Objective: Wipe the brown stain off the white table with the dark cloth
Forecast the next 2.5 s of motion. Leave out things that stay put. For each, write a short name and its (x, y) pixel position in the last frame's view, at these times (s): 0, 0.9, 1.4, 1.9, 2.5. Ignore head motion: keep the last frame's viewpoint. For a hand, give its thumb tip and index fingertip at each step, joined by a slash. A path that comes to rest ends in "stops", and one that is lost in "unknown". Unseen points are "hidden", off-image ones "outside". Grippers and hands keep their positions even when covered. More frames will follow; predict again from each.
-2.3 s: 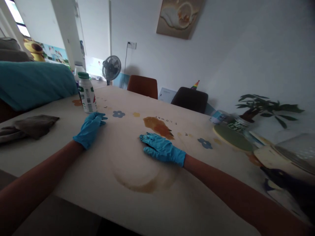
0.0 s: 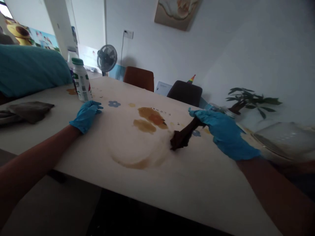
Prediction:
dark brown cloth: (185, 135) (189, 140) (165, 127) (146, 165) (136, 135)
left hand: (97, 108)/(99, 106) (96, 108)/(100, 106) (96, 107)/(100, 105) (96, 107)/(99, 105) (93, 103)/(96, 99)
right hand: (201, 113)/(193, 114) (189, 107)/(183, 110) (174, 88)/(159, 92) (161, 161)/(152, 152) (93, 136)/(92, 125)

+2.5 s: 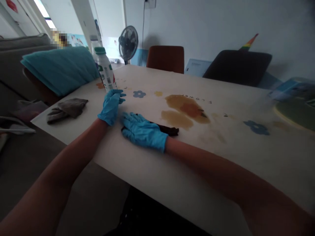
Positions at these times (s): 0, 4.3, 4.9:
dark brown cloth: (165, 130) (165, 138) (129, 109)
left hand: (118, 96)/(121, 92) (162, 143)/(167, 140) (131, 115)/(125, 107)
right hand: (122, 131)/(120, 120) (303, 202)/(281, 170) (294, 191)/(274, 173)

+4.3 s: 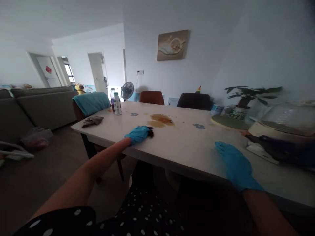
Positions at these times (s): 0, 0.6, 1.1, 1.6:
dark brown cloth: (150, 132) (129, 121) (178, 143) (196, 151)
left hand: (148, 134)/(152, 135) (130, 124)/(127, 120) (178, 144)/(180, 143) (194, 152)/(196, 150)
right hand: (220, 156)/(210, 143) (219, 154)/(213, 149) (221, 153)/(213, 150) (228, 154)/(216, 146)

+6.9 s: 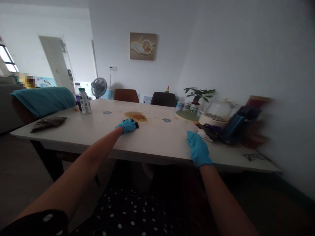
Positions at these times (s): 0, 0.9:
dark brown cloth: (136, 125) (167, 136)
left hand: (139, 129)/(136, 126) (166, 137)/(169, 136)

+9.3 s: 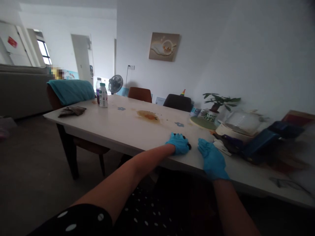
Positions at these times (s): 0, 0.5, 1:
dark brown cloth: (188, 144) (175, 141) (127, 121)
left hand: (189, 145)/(185, 143) (173, 142)/(176, 140) (129, 124)/(127, 119)

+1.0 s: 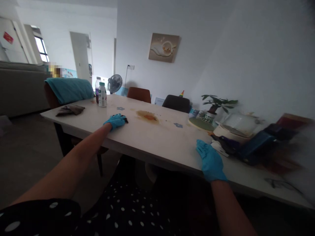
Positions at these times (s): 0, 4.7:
dark brown cloth: (126, 121) (148, 127)
left hand: (128, 124)/(126, 119) (149, 130)/(148, 126)

